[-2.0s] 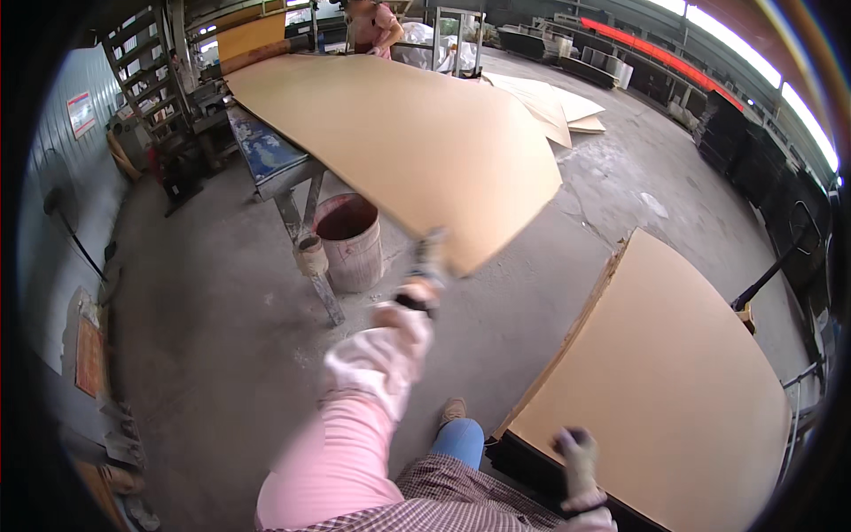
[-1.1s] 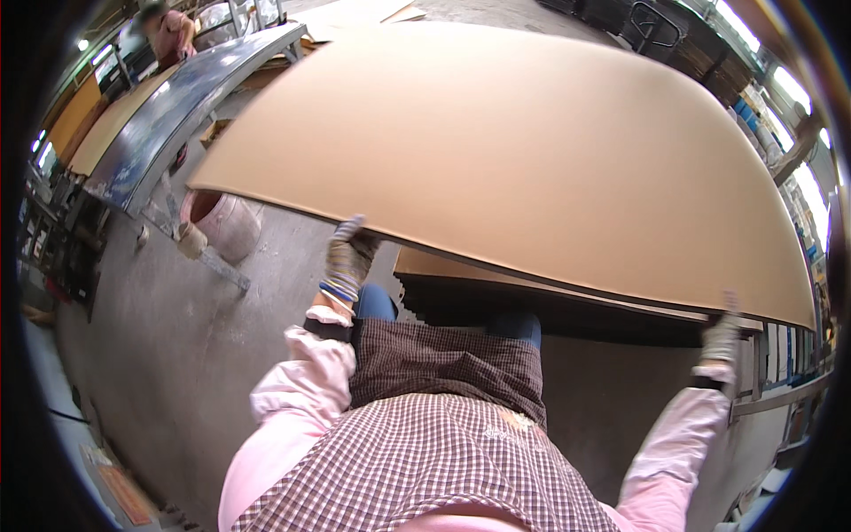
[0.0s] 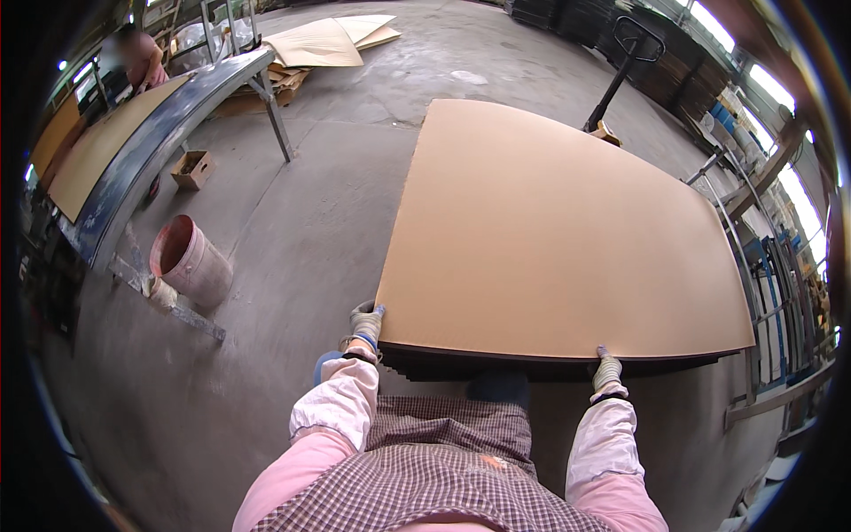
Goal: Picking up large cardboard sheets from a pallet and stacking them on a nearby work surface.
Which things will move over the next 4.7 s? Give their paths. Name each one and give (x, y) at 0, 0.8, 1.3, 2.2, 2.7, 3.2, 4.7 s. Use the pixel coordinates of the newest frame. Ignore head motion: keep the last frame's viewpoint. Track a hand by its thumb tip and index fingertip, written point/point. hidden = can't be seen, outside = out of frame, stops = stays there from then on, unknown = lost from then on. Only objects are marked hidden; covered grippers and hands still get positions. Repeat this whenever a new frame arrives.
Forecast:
large tan cardboard sheet: (558, 233) (579, 242) (542, 236) (542, 236) (542, 236) (542, 236) hidden
large tan cardboard sheet: (109, 144) (109, 144) (109, 144) (145, 140) (645, 211) (613, 245) (564, 233)
left hand: (384, 307)/(380, 303) (390, 311)/(354, 287) (217, 346)/(218, 344) (277, 174)/(289, 173) (131, 244)/(149, 240) (336, 287)/(345, 277) (376, 319)/(370, 315)
right hand: (601, 344)/(603, 349) (590, 348)/(588, 365) (538, 340)/(541, 347) (372, 299)/(377, 278) unknown

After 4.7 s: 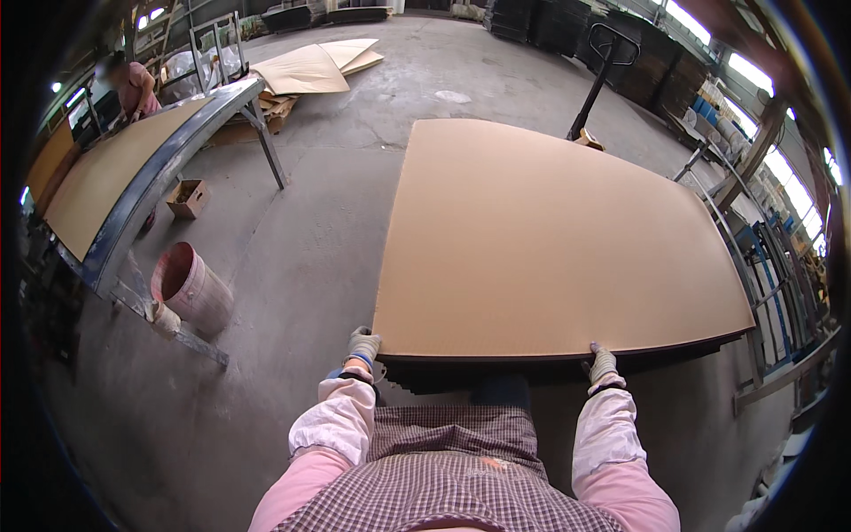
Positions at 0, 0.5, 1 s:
left hand: (376, 336)/(369, 333) (395, 331)/(358, 309) (202, 360)/(203, 358)
right hand: (592, 342)/(595, 345) (590, 352)/(593, 359) (555, 320)/(560, 325)

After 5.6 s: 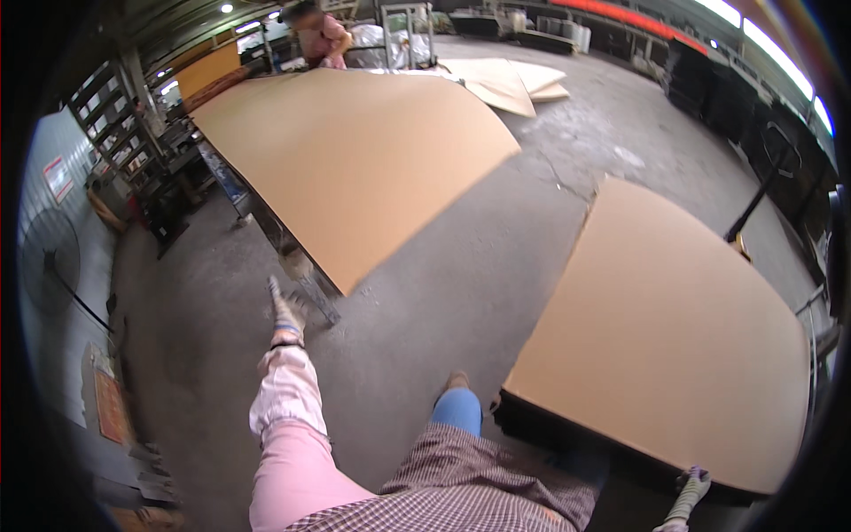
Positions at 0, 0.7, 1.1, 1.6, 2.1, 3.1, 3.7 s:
large tan cardboard sheet: (352, 153) (421, 94) (497, 176) (488, 174) (664, 274) (681, 339) (678, 347)
left hand: (272, 281)/(289, 289) (355, 82)/(383, 98) (426, 249)/(433, 260) (425, 218)/(428, 218) (288, 226)/(302, 221) (498, 364)/(496, 361) (516, 365)/(497, 360)
right hand: (699, 462)/(696, 468) (829, 213)/(812, 212) (606, 397)/(605, 393) (613, 220)/(616, 214) unknown

